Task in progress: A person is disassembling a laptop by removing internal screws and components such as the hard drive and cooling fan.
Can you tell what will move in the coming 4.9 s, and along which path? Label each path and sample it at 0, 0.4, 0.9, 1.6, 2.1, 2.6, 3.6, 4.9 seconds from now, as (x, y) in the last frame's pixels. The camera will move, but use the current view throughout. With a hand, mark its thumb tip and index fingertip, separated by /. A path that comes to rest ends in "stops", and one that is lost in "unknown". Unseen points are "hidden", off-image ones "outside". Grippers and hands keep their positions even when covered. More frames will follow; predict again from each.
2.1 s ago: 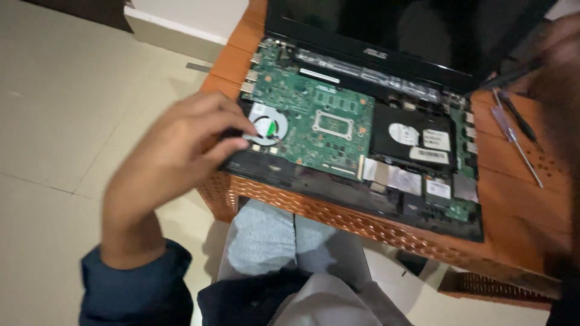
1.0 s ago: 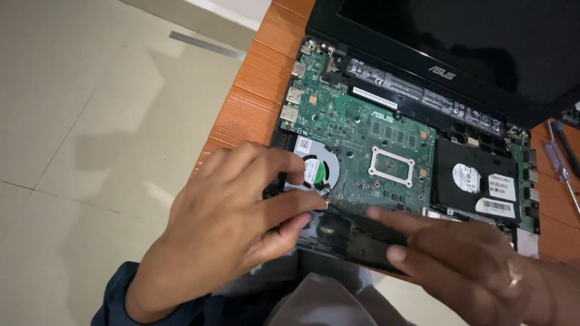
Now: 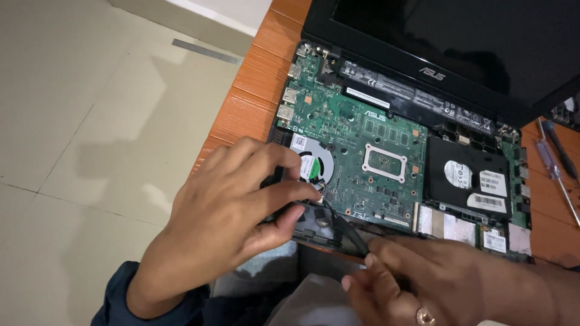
black screwdriver with yellow cap: (357, 242) (352, 242) (359, 242) (363, 225) (388, 136) (325, 130) (310, 128) (312, 119)
left hand: (302, 204)/(313, 194) (303, 205)/(308, 193) (302, 205)/(312, 184) (294, 198)/(292, 189) (293, 202)/(301, 177) (291, 203)/(296, 184) (293, 202)/(294, 188) (296, 204)/(298, 182)
right hand: (353, 286)/(372, 281) (348, 294)/(338, 287) (356, 290)/(351, 289) (389, 268)/(372, 241) (403, 120)/(402, 79) (333, 111)/(312, 48) (311, 100)/(291, 47) (308, 89)/(289, 50)

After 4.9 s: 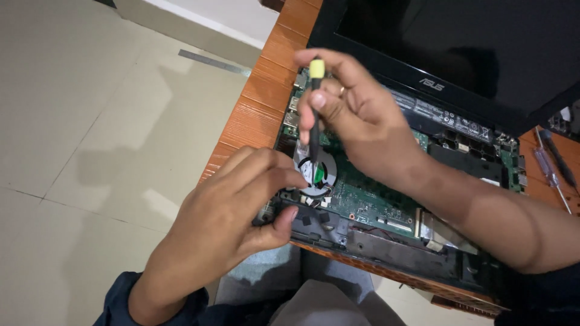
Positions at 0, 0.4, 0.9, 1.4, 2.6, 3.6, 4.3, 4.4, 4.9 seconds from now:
black screwdriver with yellow cap: (314, 127) (454, 89) (544, 117) outside outside outside stops
left hand: (299, 207)/(301, 186) (299, 206)/(313, 201) (305, 211)/(339, 176) (325, 198)/(331, 194) (488, 232)/(512, 171) (526, 232)/(530, 237) (502, 241)/(500, 241) (501, 241)/(498, 234) (494, 237)/(483, 236)
right hand: (311, 99)/(293, 63) (510, 15)/(499, 17) unknown

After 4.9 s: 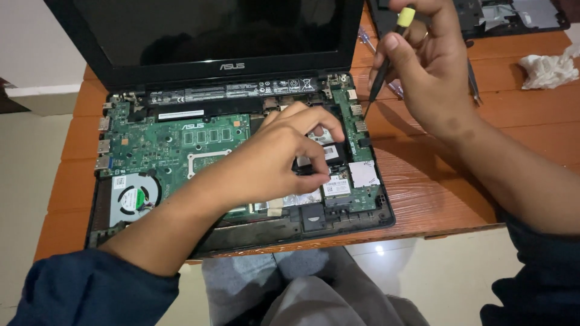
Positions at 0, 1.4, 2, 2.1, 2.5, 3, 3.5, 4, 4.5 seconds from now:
black screwdriver with yellow cap: (384, 65) (340, 125) (336, 125) (335, 126) (336, 126) (337, 125) (336, 128) (336, 130) (356, 103)
thin black antenna wire: hidden (337, 167) (337, 166) (337, 166) (337, 167) (337, 166) (337, 167) (338, 166) (344, 157)
left hand: (330, 182)/(320, 185) (320, 182)/(322, 176) (322, 182)/(321, 180) (322, 182)/(322, 180) (323, 182)/(321, 181) (322, 181)/(320, 180) (323, 180)/(321, 180) (323, 178)/(321, 178) (338, 155)/(336, 158)
right hand: (387, 36)/(394, 12) (334, 112)/(338, 79) (331, 109)/(332, 83) (331, 108)/(331, 83) (332, 104)/(332, 83) (333, 103)/(331, 82) (331, 110)/(331, 89) (332, 109)/(333, 90) (358, 74)/(357, 56)

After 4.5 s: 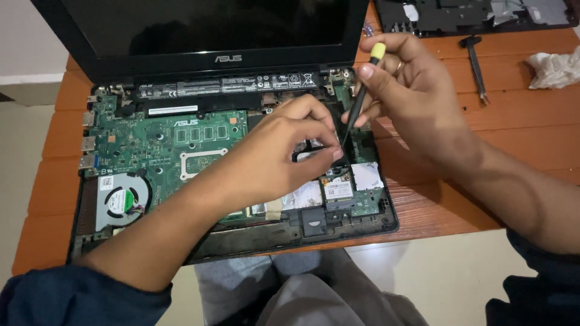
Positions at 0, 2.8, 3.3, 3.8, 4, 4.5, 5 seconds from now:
black screwdriver with yellow cap: (359, 100) (404, 59) (403, 41) (387, 69) (390, 69) (388, 74) (390, 74)
thin black antenna wire: (345, 158) (336, 146) stops
right hand: (362, 69)/(361, 50) (410, 27)/(406, 17) (418, 19)/(428, 6) (400, 33)/(393, 23) (404, 29)/(397, 18) (398, 34)/(392, 24) (399, 35)/(393, 24)

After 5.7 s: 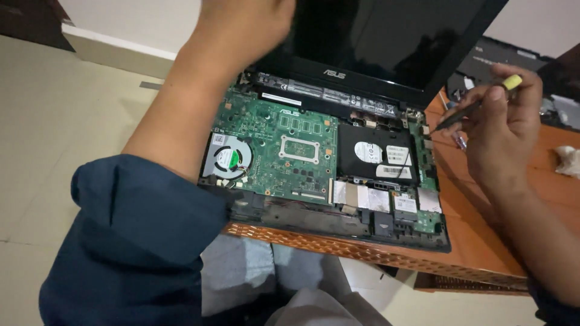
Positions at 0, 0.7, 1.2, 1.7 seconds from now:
black screwdriver with yellow cap: (471, 108) (376, 81) (361, 96) (363, 95)
right hand: (494, 86)/(493, 74) (383, 61)/(402, 35) (371, 79)/(390, 53) (373, 85)/(389, 58)

